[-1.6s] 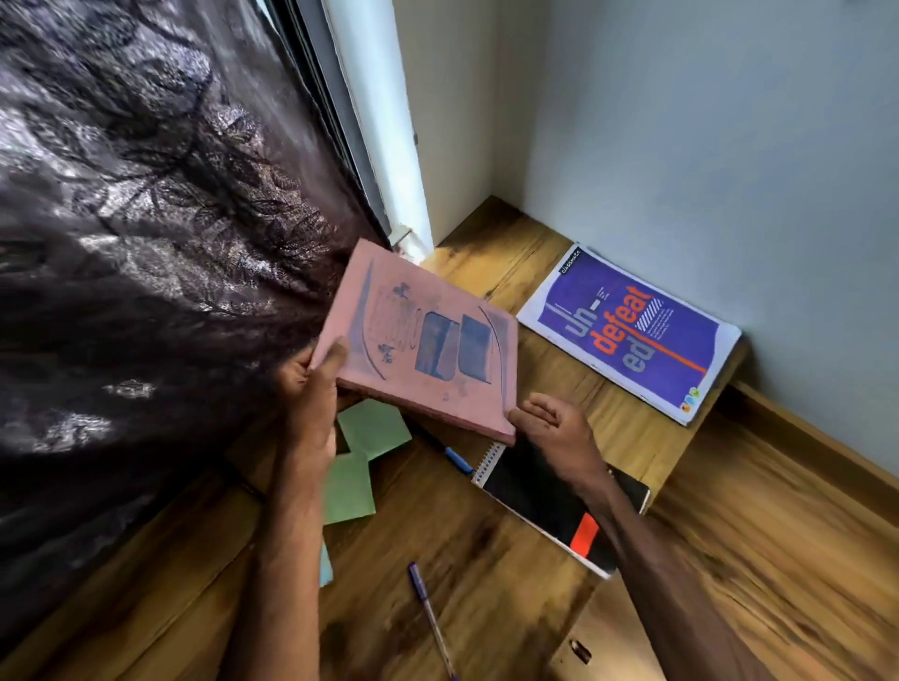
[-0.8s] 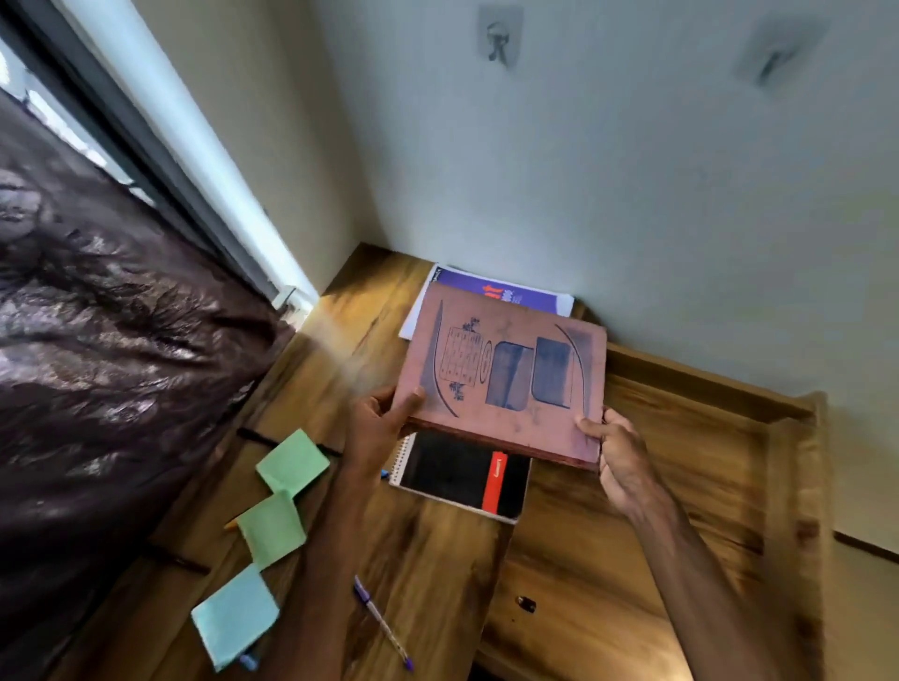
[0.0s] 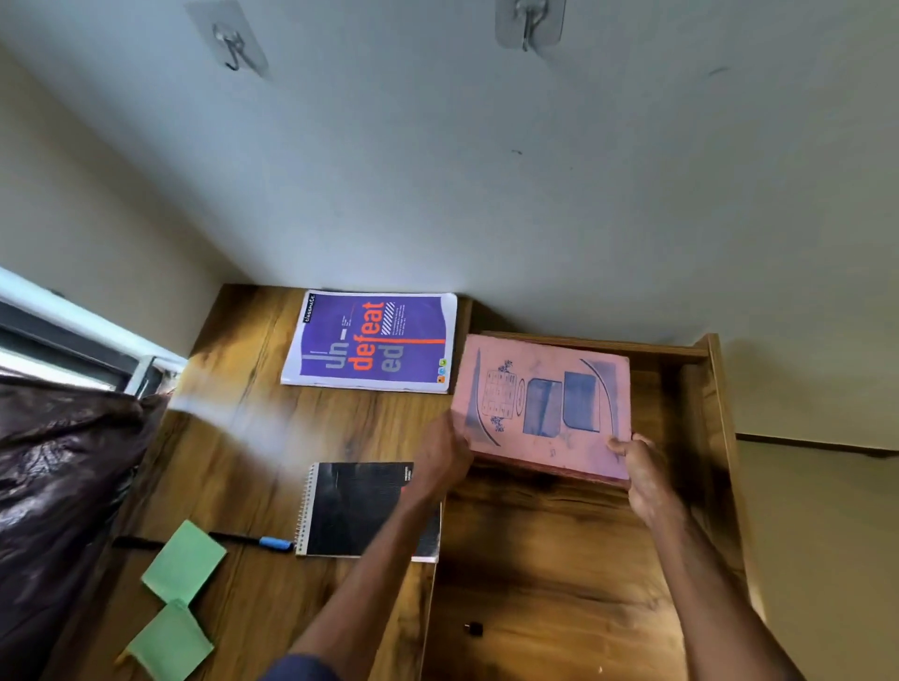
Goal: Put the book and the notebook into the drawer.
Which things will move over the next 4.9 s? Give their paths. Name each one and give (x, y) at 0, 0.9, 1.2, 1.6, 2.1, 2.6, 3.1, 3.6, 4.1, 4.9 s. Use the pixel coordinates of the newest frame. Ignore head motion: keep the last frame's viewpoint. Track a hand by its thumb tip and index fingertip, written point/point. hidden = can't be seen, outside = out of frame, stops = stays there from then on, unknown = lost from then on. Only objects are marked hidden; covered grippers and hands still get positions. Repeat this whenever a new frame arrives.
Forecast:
left hand: (466, 422)/(474, 427) (494, 450)/(485, 434) (494, 452)/(487, 437) (489, 456)/(483, 439) (503, 460)/(487, 436) (477, 438)/(482, 423) (347, 446)/(347, 439) (332, 435)/(309, 403) (344, 444)/(321, 395) (344, 432)/(318, 395)
right hand: (607, 437)/(607, 434) (608, 454)/(620, 439) (598, 461)/(618, 439) (595, 459)/(614, 438) (589, 461)/(611, 438) (512, 402)/(512, 385) (410, 421)/(409, 407) (411, 384)/(437, 373) (415, 382)/(445, 370) (416, 391)/(433, 383)

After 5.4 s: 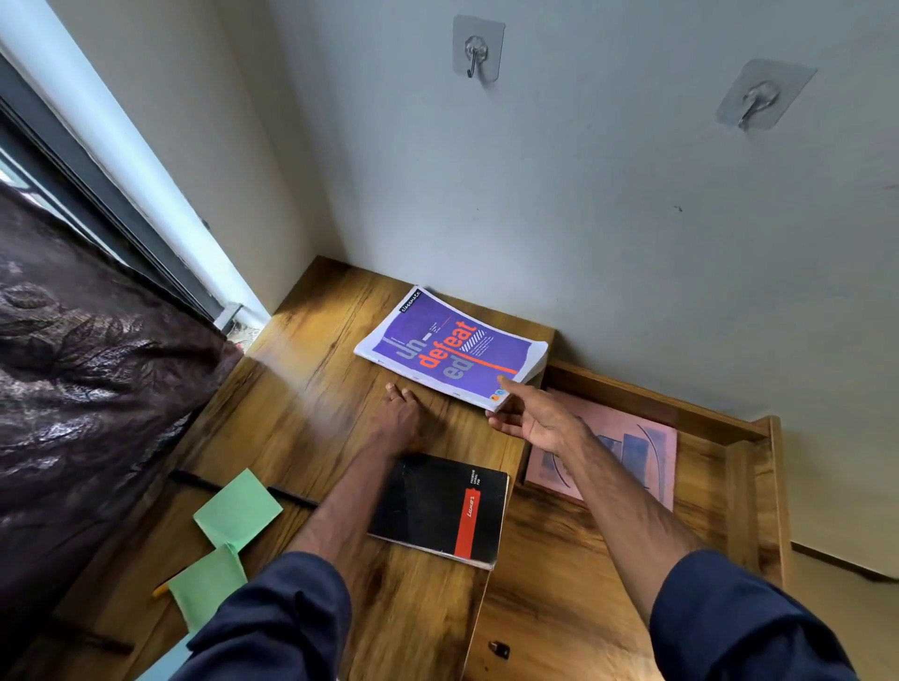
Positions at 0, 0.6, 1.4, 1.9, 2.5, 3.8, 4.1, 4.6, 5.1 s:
purple 'undefeated' notebook: (451, 348) (469, 365) (621, 444) (656, 495) (621, 455) (612, 455) stops
left hand: (415, 432)/(398, 385) (350, 387)/(354, 393) (543, 408)/(543, 391) (603, 498)/(588, 481) (577, 465)/(559, 441) (574, 475)/(549, 440) (577, 481)/(550, 444) (582, 498)/(577, 467) (475, 522)/(478, 504)
right hand: (494, 383)/(494, 390) (527, 423)/(530, 404) (691, 484)/(698, 473) (742, 529)/(748, 518) (685, 480)/(693, 475) (670, 502)/(685, 491) (671, 505)/(689, 493) (620, 505)/(627, 483) (522, 542)/(507, 529)

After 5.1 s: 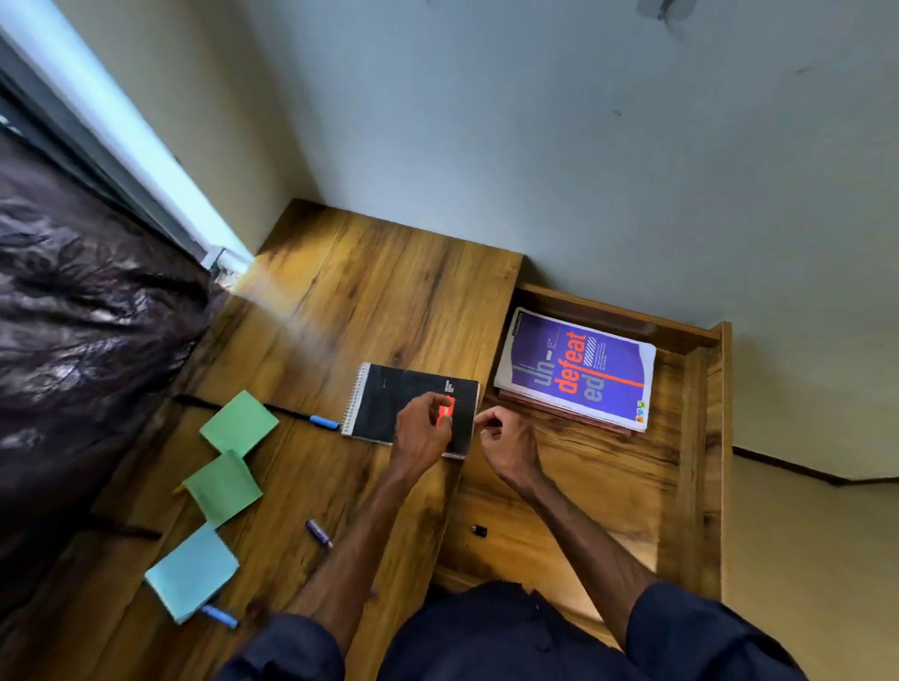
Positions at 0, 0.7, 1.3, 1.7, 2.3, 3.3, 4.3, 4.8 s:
black spiral notepad: (400, 407) (417, 402) (437, 405) (493, 394) (581, 456) (552, 451) stops
left hand: (448, 417)/(451, 403) (382, 415)/(352, 385) (391, 389)/(398, 379) (439, 372)/(445, 368) (525, 444)/(522, 435) (521, 477)/(513, 441) (516, 470)/(510, 439) (510, 485)/(505, 459)
right hand: (491, 433)/(477, 424) (429, 449)/(418, 436) (479, 408)/(505, 390) (537, 413)/(544, 396) (619, 471)/(624, 462) (574, 495)/(587, 468) (572, 494)/(590, 464) (580, 521)/(588, 497)

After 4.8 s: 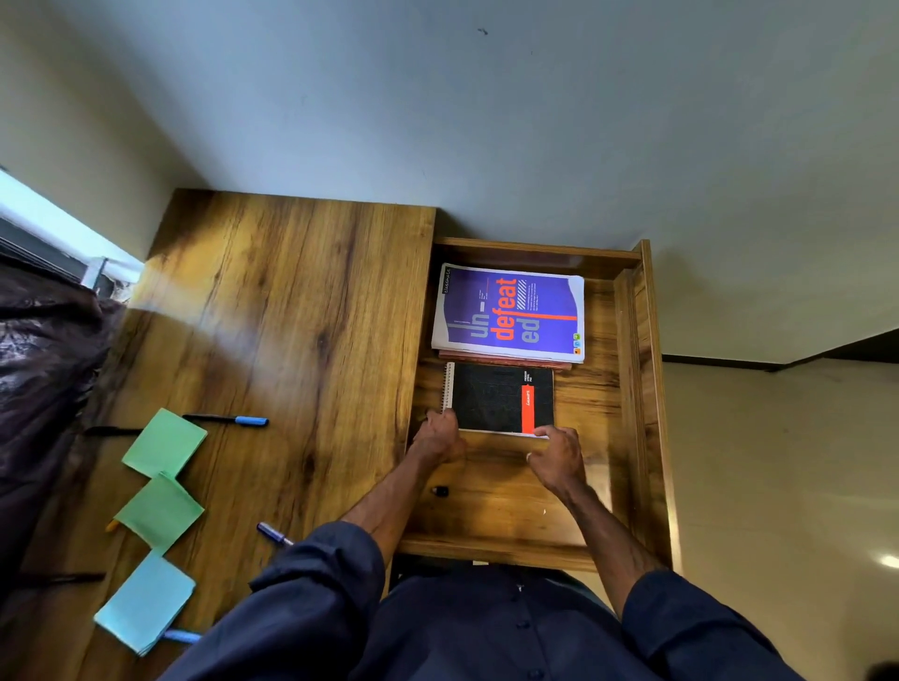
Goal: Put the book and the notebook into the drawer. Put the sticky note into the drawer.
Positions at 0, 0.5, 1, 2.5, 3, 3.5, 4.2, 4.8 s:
green sticky note pad: (164, 444) (164, 444) (164, 444) (164, 444) (164, 444) (159, 447) (155, 446) (284, 414)
green sticky note pad: (160, 513) (160, 513) (160, 513) (160, 513) (160, 513) (159, 513) (157, 505) (203, 461)
left hand: (459, 443)/(452, 418) (458, 451)/(453, 428) (455, 444)/(450, 423) (234, 527)/(241, 508) (134, 565)/(129, 561) (148, 530)/(89, 552) (145, 528)/(115, 540) (194, 493)/(176, 487)
right hand: (531, 461)/(536, 436) (517, 456)/(535, 429) (512, 452)/(529, 426) (281, 478)/(264, 475) (216, 496)/(222, 485) (147, 464)/(154, 408) (159, 440)/(163, 435) (296, 410)/(293, 394)

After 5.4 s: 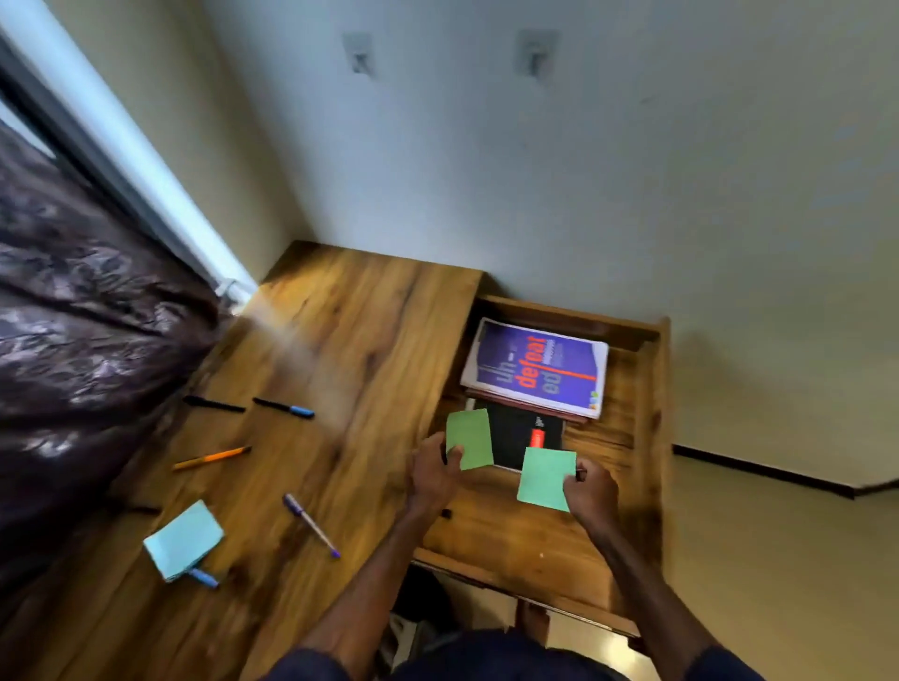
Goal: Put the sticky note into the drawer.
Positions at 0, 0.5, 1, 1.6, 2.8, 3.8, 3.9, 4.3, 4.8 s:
green sticky note pad: (546, 479) (598, 481) (595, 456) (600, 453) stops
green sticky note pad: (469, 438) (542, 445) (550, 449) (548, 453) (586, 494) (601, 501) stops
left hand: (460, 449)/(454, 449) (535, 457)/(521, 428) (542, 454)/(533, 428) (539, 457)/(532, 433) (538, 502)/(541, 501) (541, 508)/(542, 508) (538, 507)/(540, 506) (497, 495)/(500, 491) (339, 518)/(349, 509)
right hand: (561, 474)/(568, 465) (606, 487)/(613, 471) (593, 479)/(605, 449) (589, 491)/(593, 456) (583, 511)/(608, 491) (590, 540)/(596, 502) (591, 530)/(599, 498) (528, 471)/(519, 461) (399, 467)/(385, 467)

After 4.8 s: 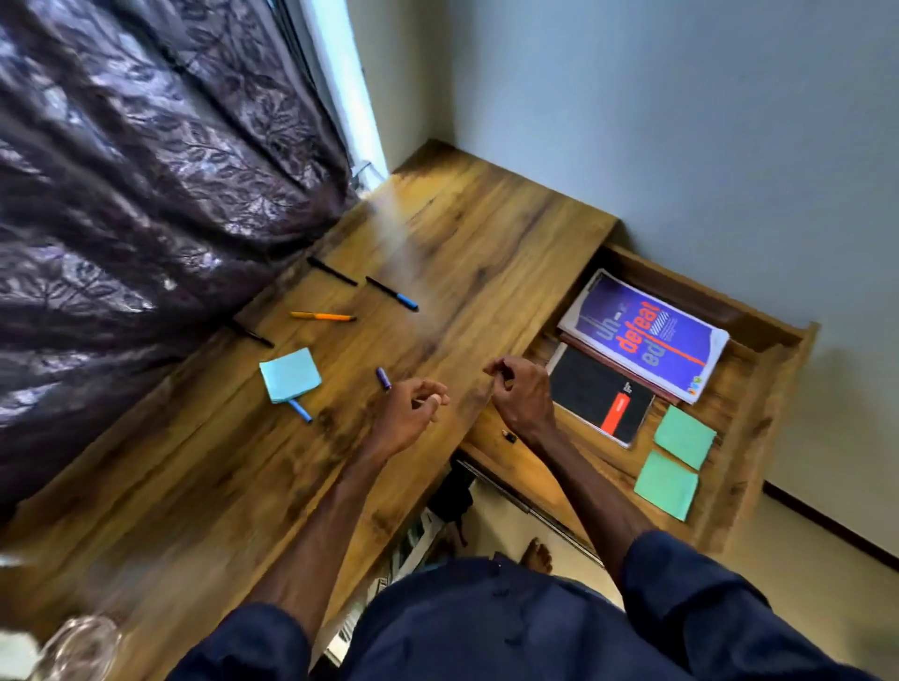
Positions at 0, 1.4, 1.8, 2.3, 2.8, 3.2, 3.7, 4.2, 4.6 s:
blue sticky note pad: (289, 375) (302, 380) (309, 380) (371, 359) (561, 438) (643, 512) (634, 523) (634, 526) (640, 532)
left hand: (433, 398)/(443, 394) (260, 386)/(252, 381) (264, 401)/(256, 394) (327, 403)/(325, 396) (478, 426)/(480, 424) (568, 450)/(571, 450) (579, 459)/(580, 457) (579, 470)/(581, 466) (573, 468)/(573, 466)
right hand: (499, 373)/(486, 369) (294, 379)/(285, 337) (301, 378)/(303, 342) (377, 351)/(381, 353) (590, 446)/(577, 435) (667, 505)/(661, 491) (636, 532)/(644, 511) (624, 537)/(630, 510) (649, 500)/(659, 472)

